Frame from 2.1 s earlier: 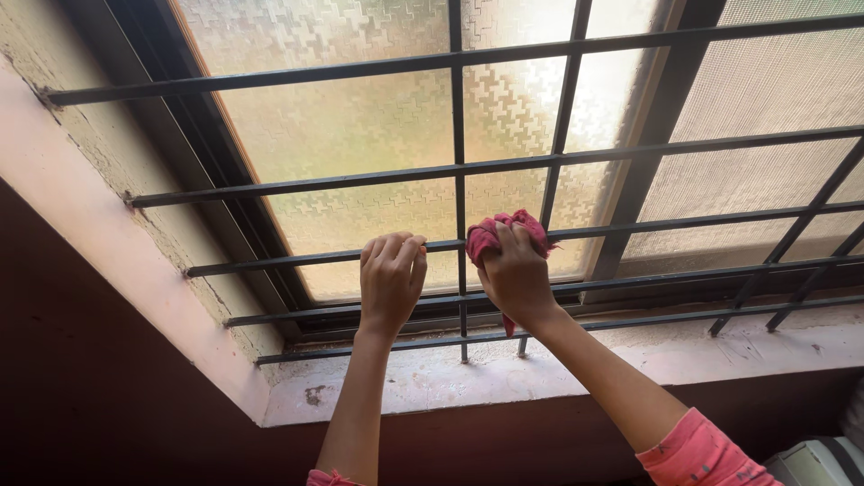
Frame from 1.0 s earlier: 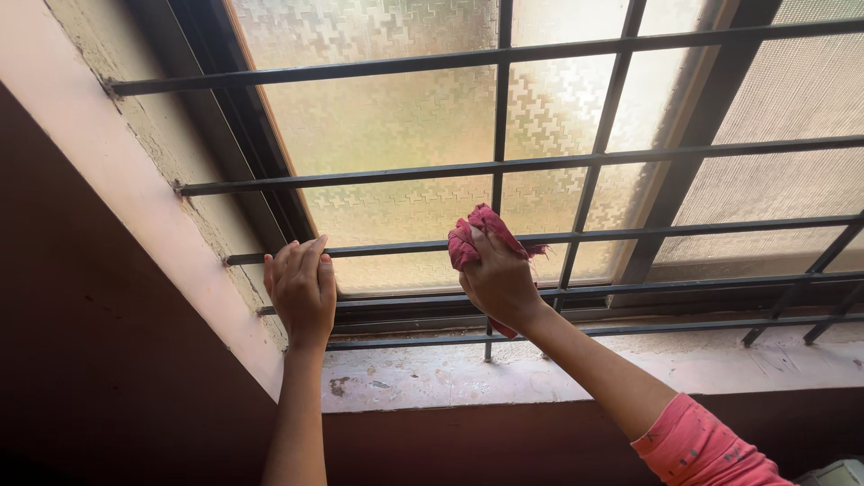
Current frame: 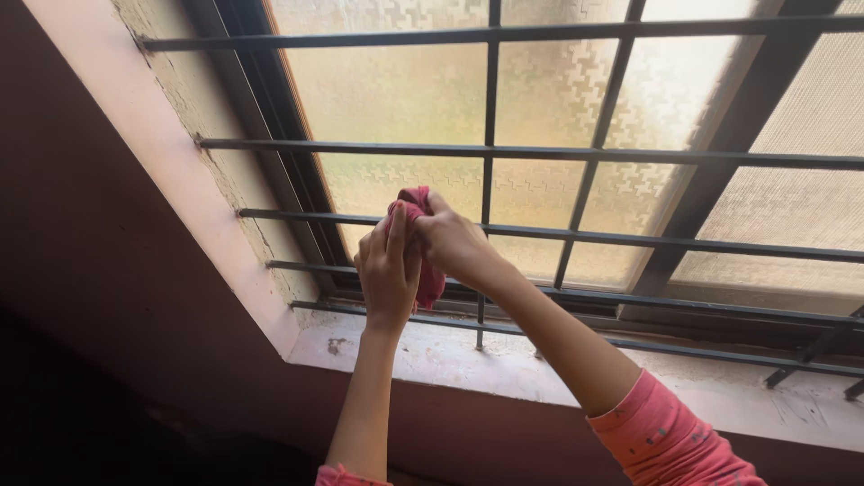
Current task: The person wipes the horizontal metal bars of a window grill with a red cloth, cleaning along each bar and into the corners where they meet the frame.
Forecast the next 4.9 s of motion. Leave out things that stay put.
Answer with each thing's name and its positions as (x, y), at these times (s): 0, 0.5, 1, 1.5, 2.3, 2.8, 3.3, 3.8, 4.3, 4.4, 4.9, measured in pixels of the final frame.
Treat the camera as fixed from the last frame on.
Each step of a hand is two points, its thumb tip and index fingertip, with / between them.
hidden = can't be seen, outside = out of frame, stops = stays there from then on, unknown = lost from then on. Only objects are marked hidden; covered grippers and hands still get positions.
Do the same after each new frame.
red cloth: (420, 243) (452, 230) (480, 239) (369, 224) (479, 243) (736, 248) (758, 264) (814, 272) outside (818, 254) outside
left hand: (418, 240)/(400, 206) (432, 208)/(419, 189) (478, 211)/(476, 200) (349, 188)/(344, 188) (450, 216)/(450, 207) (712, 208)/(716, 190) (729, 268)/(722, 229) (725, 268)/(723, 239) (736, 253)/(706, 256) (738, 251)/(710, 252) (733, 247)/(705, 246)
right hand: (424, 245)/(415, 232) (520, 214)/(511, 190) (568, 227)/(588, 221) (585, 229)/(604, 236) (656, 223)/(661, 231) (766, 255)/(783, 198) (765, 272)/(805, 227) (832, 273)/(832, 236) outside (830, 282)/(828, 251) outside

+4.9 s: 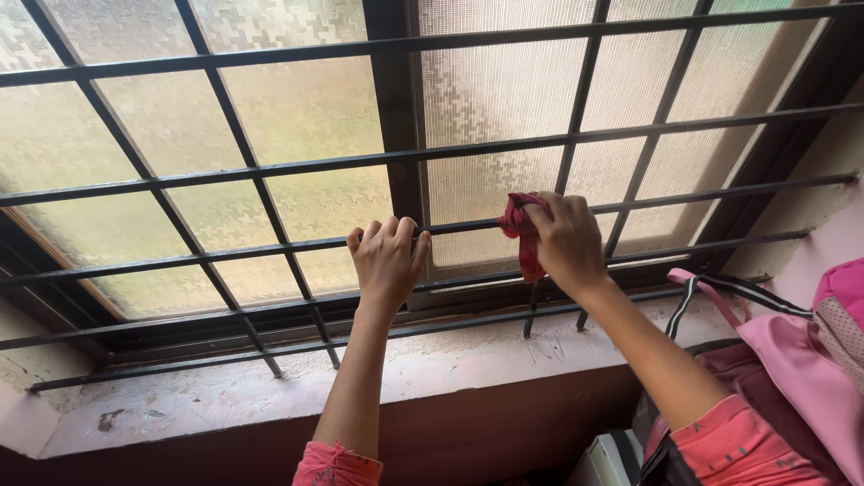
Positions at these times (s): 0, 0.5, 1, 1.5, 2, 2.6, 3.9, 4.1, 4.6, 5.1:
red cloth: (524, 229) (499, 232) (472, 233) (455, 224) (540, 230) (566, 235) (570, 244) (558, 239) (560, 226) (558, 234)
right hand: (538, 228)/(530, 208) (506, 233)/(500, 213) (482, 234)/(473, 215) (467, 234)/(463, 215) (551, 239)/(549, 220) (570, 235)/(581, 203) (574, 232)/(571, 210) (568, 225)/(575, 215) (568, 228)/(574, 217) (576, 215)/(574, 201)

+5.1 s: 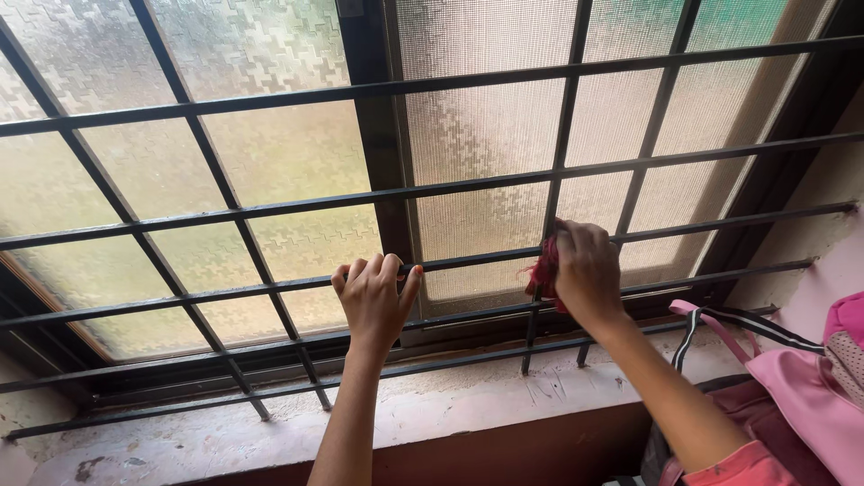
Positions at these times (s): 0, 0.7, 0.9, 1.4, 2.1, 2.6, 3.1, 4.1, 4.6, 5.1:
red cloth: (548, 267) (574, 253) (550, 265) (553, 267) (569, 194) (566, 189) (570, 193) (598, 182) (599, 189) (608, 83)
left hand: (420, 267)/(397, 278) (418, 267)/(396, 278) (417, 266)/(395, 277) (417, 267)/(396, 278) (434, 272)/(399, 282) (435, 273)/(400, 285) (432, 271)/(397, 285) (433, 272)/(398, 286) (432, 273)/(399, 285) (422, 253)/(403, 238)
right hand: (566, 248)/(563, 234) (579, 253)/(585, 240) (556, 252)/(554, 237) (565, 253)/(558, 234) (575, 183)/(574, 161) (577, 182)/(577, 164) (577, 184)/(578, 167) (607, 182)/(609, 162) (608, 184)/(604, 168) (617, 73)/(636, 28)

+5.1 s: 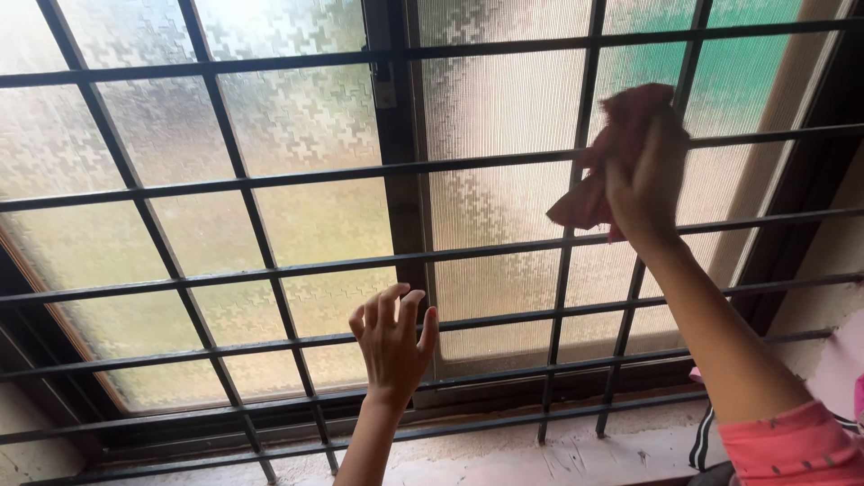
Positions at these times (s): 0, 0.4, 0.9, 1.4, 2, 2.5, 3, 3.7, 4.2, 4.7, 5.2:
red cloth: (610, 155) (561, 78) (555, 105) (552, 126) (554, 121) (564, 141) (565, 153) (556, 146) (553, 150) stops
left hand: (437, 308)/(420, 293) (454, 250)/(425, 225) (466, 260)/(424, 277) (464, 262)/(424, 276) (467, 261)/(424, 277) (467, 262)/(424, 279) (465, 261)/(422, 278) (482, 160)/(458, 124) (482, 164)/(452, 175) (479, 173)/(450, 183) (482, 176)/(449, 186)
right hand: (618, 147)/(633, 109) (588, 37)/(619, 12) (571, 84)/(588, 29) (550, 133)/(588, 96) (572, 56)/(593, 65) (569, 91)/(589, 100) (566, 121)/(592, 123) (562, 119)/(584, 114) (558, 122)/(581, 111) (560, 131)/(582, 129) (555, 135)/(582, 125)

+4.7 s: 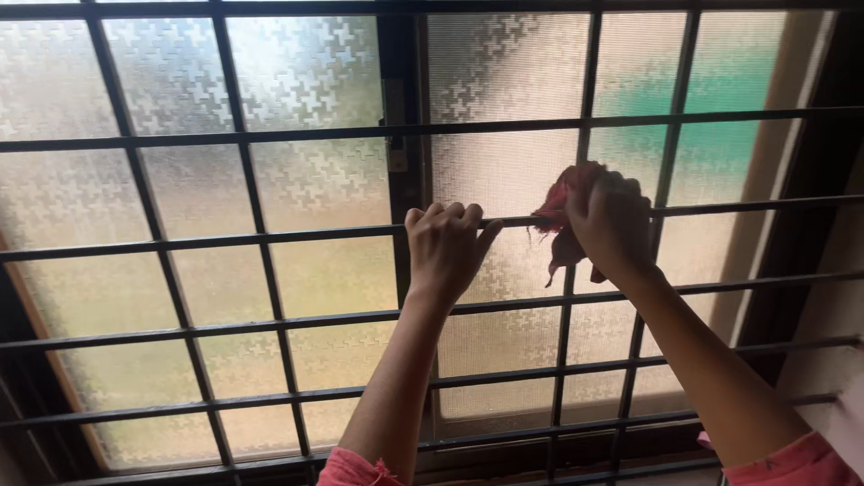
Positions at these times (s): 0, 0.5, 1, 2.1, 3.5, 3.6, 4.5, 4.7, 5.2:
red cloth: (568, 213) (567, 209) (568, 197) (572, 201) (614, 215) (641, 217) (613, 218) stops
right hand: (571, 189)/(590, 187) (566, 192)/(590, 183) (566, 173)/(589, 163) (572, 164)/(588, 173) (620, 221)/(616, 208) (647, 221)/(642, 202) (612, 225)/(609, 212) (617, 223)/(611, 206) (609, 225)/(604, 212)

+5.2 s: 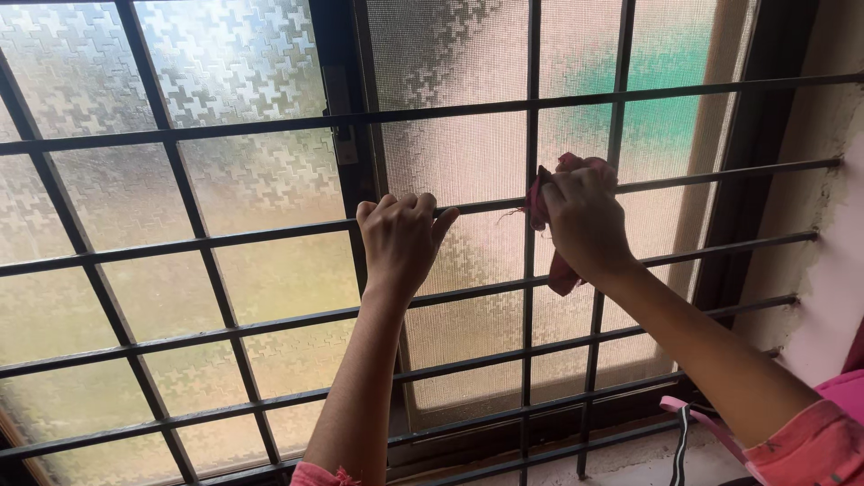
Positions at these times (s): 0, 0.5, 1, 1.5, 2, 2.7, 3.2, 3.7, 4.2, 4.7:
red cloth: (560, 203) (559, 203) (581, 220) (542, 251) (536, 267) (531, 270) (532, 270) (537, 273) (537, 283) (557, 275)
left hand: (455, 216)/(424, 230) (456, 215)/(425, 228) (458, 215)/(426, 229) (458, 212)/(428, 225) (461, 215)/(430, 228) (460, 215)/(429, 228) (460, 214)/(429, 226) (460, 216)/(428, 229) (452, 214)/(434, 214) (470, 292)/(448, 266)
right hand: (559, 210)/(553, 197) (555, 210)/(549, 199) (563, 222)/(587, 190) (507, 234)/(537, 229) (519, 244)/(540, 254) (521, 230)/(542, 244) (521, 230)/(542, 245) (523, 233)/(541, 238) (538, 285)/(545, 261) (566, 287)/(561, 257)

